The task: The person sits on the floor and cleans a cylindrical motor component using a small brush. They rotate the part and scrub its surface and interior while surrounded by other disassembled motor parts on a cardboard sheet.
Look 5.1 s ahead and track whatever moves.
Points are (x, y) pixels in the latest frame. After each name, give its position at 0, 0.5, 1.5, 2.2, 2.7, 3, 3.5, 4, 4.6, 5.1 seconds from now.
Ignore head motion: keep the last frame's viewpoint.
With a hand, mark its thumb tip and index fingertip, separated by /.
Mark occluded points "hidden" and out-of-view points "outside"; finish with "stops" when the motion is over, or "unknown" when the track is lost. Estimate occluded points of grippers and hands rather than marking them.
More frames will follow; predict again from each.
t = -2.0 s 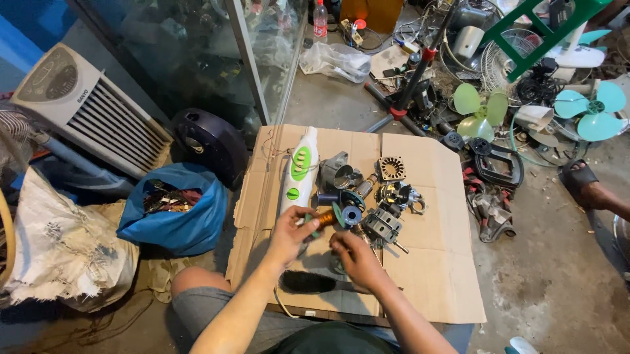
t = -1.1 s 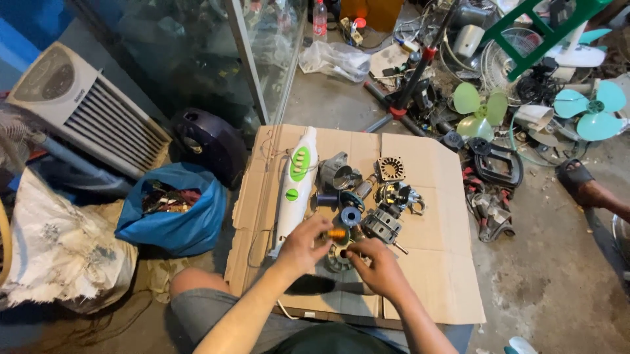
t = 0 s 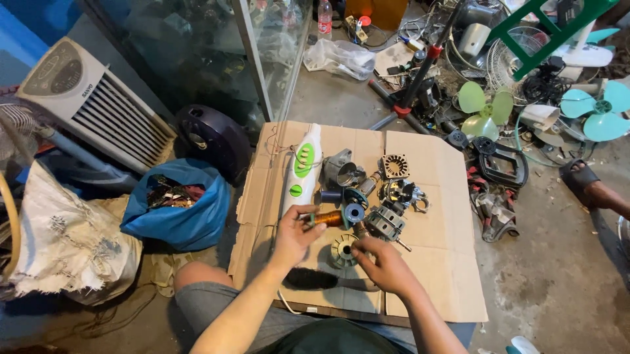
green spool of copper wire: (329, 218) (336, 225) (335, 229) (334, 222) (335, 226) (346, 253) (339, 239) (334, 243) (337, 241) (338, 235)
left hand: (323, 230)/(316, 211) (335, 231)/(329, 216) (329, 240)/(325, 223) (335, 231)/(326, 217) (331, 234)/(328, 208) (339, 261)/(342, 233) (341, 253)/(334, 221) (342, 256)/(332, 231) (330, 232)/(337, 232) (330, 231)/(331, 227)
right hand: (356, 254)/(353, 251) (355, 248)/(350, 242) (347, 256)/(344, 254) (353, 235)/(350, 226) (357, 239)/(356, 237) (366, 224)/(361, 226) (359, 243)/(354, 243) (354, 250)/(345, 239) (358, 243)/(354, 241) (353, 257)/(354, 259)

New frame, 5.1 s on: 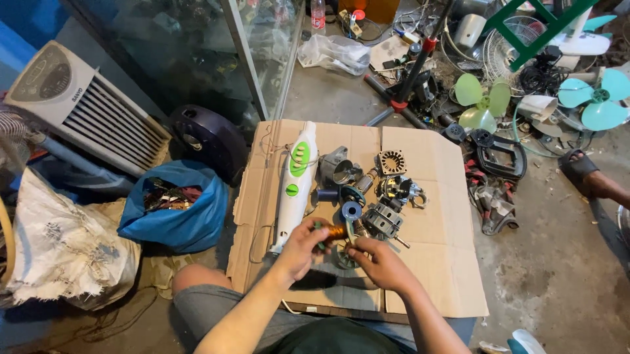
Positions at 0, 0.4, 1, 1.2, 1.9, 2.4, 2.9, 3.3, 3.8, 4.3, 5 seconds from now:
green spool of copper wire: (336, 232) (333, 229) (342, 268) (334, 232) (331, 226) (332, 225) (336, 243) (344, 260) (339, 257) (339, 243) (344, 253)
left hand: (328, 229)/(328, 225) (334, 238)/(323, 224) (338, 266)/(339, 254) (334, 237)/(321, 228) (328, 233)/(323, 222) (335, 232)/(322, 222) (336, 248)/(327, 236) (337, 262)/(336, 248) (334, 255)/(333, 246) (337, 239)/(335, 232) (339, 250)/(339, 243)
right hand: (351, 254)/(352, 256) (350, 237)/(348, 232) (360, 234)/(357, 236) (353, 244)/(349, 241) (345, 251)/(342, 247) (348, 245)/(345, 241) (358, 232)/(357, 233) (359, 235)/(358, 238) (362, 238)/(356, 236) (354, 245)/(348, 241) (362, 233)/(356, 231)

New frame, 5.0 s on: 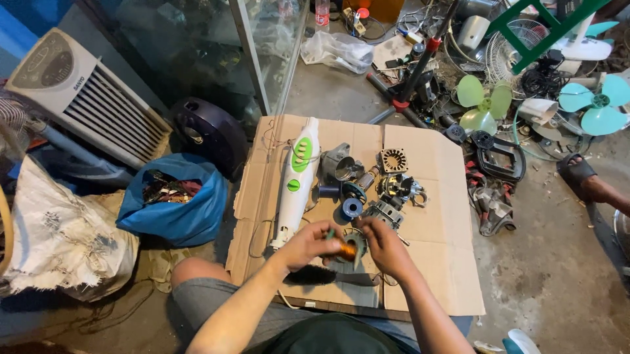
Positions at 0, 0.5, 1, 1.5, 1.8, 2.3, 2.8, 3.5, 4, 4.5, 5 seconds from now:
green spool of copper wire: (345, 249) (347, 249) (331, 222) (327, 224) (340, 247) (336, 234) (333, 229) (328, 227) (332, 235) (335, 257) (344, 255)
left hand: (341, 245)/(341, 239) (343, 249)/(343, 238) (328, 223)/(320, 215) (327, 228)/(318, 216) (336, 243)/(335, 236) (332, 228)/(328, 222) (333, 229)/(326, 216) (318, 227)/(318, 216) (331, 237)/(322, 229) (333, 251)/(326, 244) (341, 257)/(340, 243)
right hand: (364, 230)/(357, 227) (356, 242)/(355, 230) (347, 246)/(341, 243) (345, 244)/(345, 245) (351, 240)/(353, 241) (349, 245)/(350, 243) (344, 237)/(346, 239) (339, 261)/(336, 255) (350, 240)/(348, 235) (358, 228)/(355, 228) (361, 229)/(356, 226)

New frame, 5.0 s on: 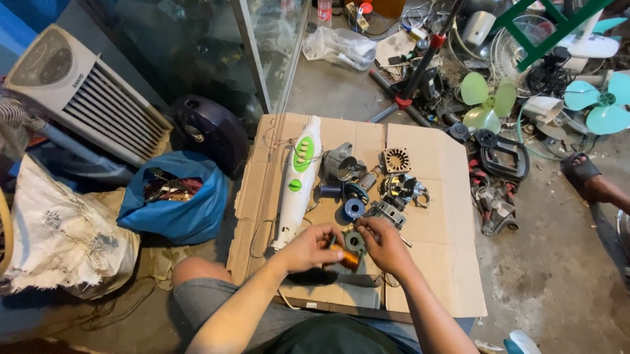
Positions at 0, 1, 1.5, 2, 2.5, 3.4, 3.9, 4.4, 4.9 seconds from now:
green spool of copper wire: (345, 256) (327, 220) (329, 219) (335, 223) (342, 240) (342, 243) (331, 219) stops
left hand: (341, 258)/(341, 243) (324, 220)/(315, 213) (332, 222)/(322, 213) (334, 227)/(327, 214) (340, 249)/(335, 235) (336, 241)/(338, 234) (322, 219)/(323, 213) stops
right hand: (361, 230)/(356, 226) (352, 249)/(346, 249) (357, 240)/(352, 240) (356, 242)/(351, 239) (362, 221)/(357, 222) (359, 233)/(352, 227) (347, 245)/(346, 234) (345, 247)/(350, 236) (347, 246)/(352, 231)

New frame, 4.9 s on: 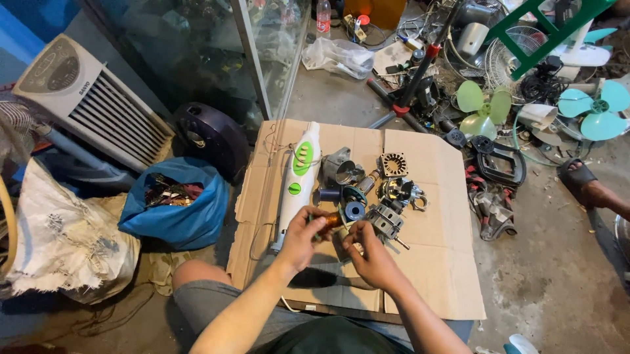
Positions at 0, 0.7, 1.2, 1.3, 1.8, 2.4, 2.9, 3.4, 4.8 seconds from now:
green spool of copper wire: (332, 220) (341, 250) (338, 247) (333, 227) (333, 226) (338, 244) (342, 256) (339, 255) (348, 246)
left hand: (324, 220)/(324, 215) (341, 255)/(343, 244) (335, 253)/(338, 242) (335, 230)/(332, 220) (330, 229)/(328, 221) (339, 241)/(338, 235) (341, 258)/(340, 249) (339, 252)/(338, 244) (344, 253)/(346, 237)
right hand: (346, 247)/(350, 233) (359, 239)/(364, 222) (356, 243)/(354, 238) (351, 249)/(348, 244) (353, 253)/(348, 250) (354, 245)/(349, 243) (354, 243)/(349, 239) (356, 240)/(353, 236) (360, 250)/(358, 231)

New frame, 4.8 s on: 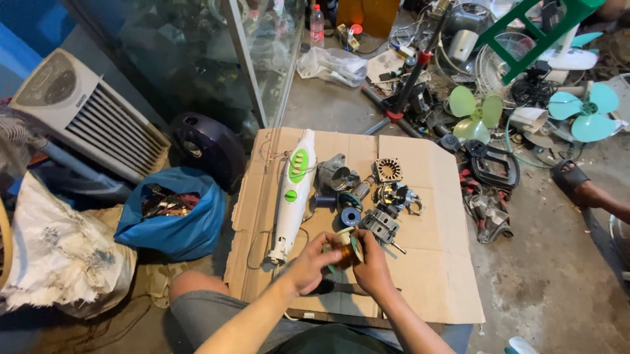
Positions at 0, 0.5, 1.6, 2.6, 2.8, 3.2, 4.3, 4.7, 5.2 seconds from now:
green spool of copper wire: (343, 252) (341, 267) (329, 245) (335, 243) (321, 223) (337, 257) (330, 247) (327, 236) (335, 252)
cream spool with ribbed round flange: (345, 235) (345, 237) (344, 235) (346, 236) (344, 238) (345, 239) (348, 238) (342, 250) (347, 243)
left hand: (338, 258)/(340, 242) (340, 283)/(354, 247) (330, 256)/(329, 230) (320, 252)/(328, 231) (317, 239)/(310, 218) (325, 267)/(330, 240) (327, 262)/(324, 237) (313, 244)/(318, 225) (329, 258)/(330, 237)
right hand: (355, 255)/(352, 236) (341, 273)/(338, 248) (349, 257)/(344, 249) (356, 248)/(346, 238) (346, 252)/(345, 255) (356, 245)/(353, 245) (346, 255)/(346, 251) (342, 256)/(340, 263) (354, 242)/(349, 243)

